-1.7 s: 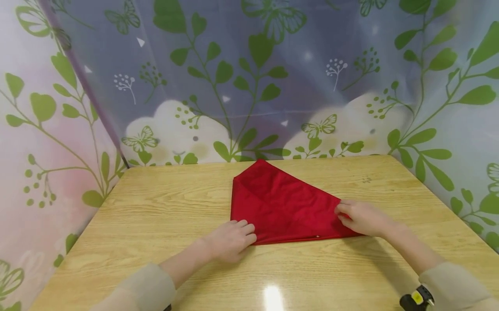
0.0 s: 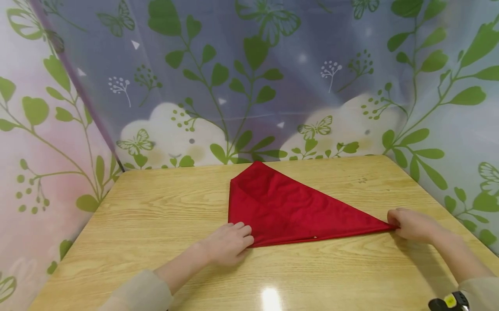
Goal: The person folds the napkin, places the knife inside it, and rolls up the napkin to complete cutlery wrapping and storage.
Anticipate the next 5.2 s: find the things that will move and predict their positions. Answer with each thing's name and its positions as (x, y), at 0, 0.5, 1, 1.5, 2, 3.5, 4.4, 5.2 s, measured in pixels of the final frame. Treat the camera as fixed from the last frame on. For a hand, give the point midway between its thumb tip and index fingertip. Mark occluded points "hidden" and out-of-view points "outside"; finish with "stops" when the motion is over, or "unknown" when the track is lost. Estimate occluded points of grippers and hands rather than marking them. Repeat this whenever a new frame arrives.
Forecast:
red cloth napkin: (281, 208) (281, 208) (282, 208) (281, 208) (279, 208) (271, 200) (267, 202) (265, 207)
left hand: (248, 243) (248, 243) (249, 244) (249, 244) (249, 243) (266, 223) (250, 226) (229, 229)
right hand: (388, 225) (386, 220) (375, 206) (350, 202) (329, 202) (275, 216) (270, 224) (296, 234)

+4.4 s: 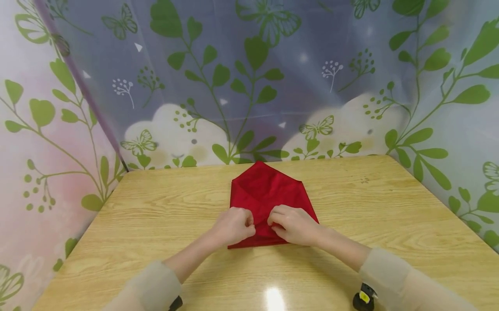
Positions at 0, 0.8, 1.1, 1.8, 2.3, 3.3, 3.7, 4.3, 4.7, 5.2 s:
left hand: (250, 225) (230, 228) (235, 229) (247, 239) (245, 242) (245, 237) (245, 238) (243, 237) (243, 233) (243, 230)
right hand: (271, 224) (297, 233) (296, 234) (294, 235) (296, 236) (297, 231) (299, 229) (298, 228) (297, 225) (294, 225)

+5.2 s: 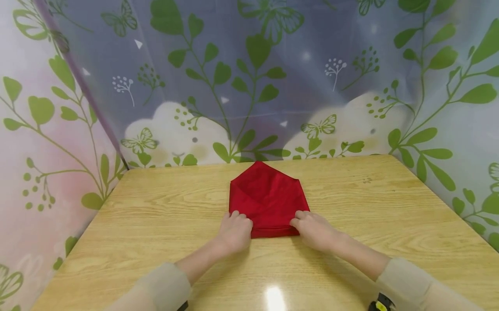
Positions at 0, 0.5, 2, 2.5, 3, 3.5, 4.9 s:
left hand: (244, 230) (245, 229) (252, 233) (251, 231) (255, 229) (254, 230) (253, 225)
right hand: (296, 225) (295, 224) (294, 225) (293, 226) (289, 223) (288, 221) (287, 220)

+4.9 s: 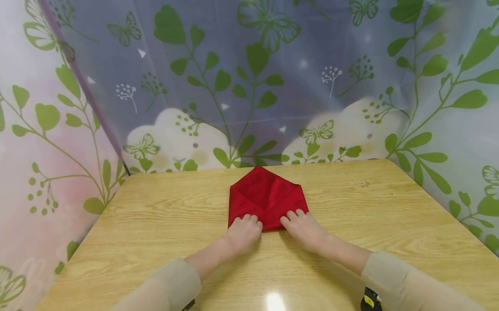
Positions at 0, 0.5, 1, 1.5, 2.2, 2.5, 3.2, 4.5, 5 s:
left hand: (253, 228) (256, 227) (253, 227) (254, 224) (258, 220) (259, 219) (257, 217) stops
right hand: (286, 223) (287, 220) (287, 221) (285, 219) (286, 214) (285, 214) (285, 213) (286, 209) (284, 208)

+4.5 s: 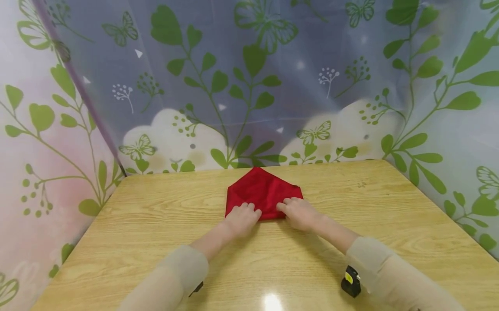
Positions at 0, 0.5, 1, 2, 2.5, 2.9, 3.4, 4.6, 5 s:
left hand: (253, 218) (253, 217) (257, 214) (256, 212) (256, 212) (255, 212) (256, 211) stops

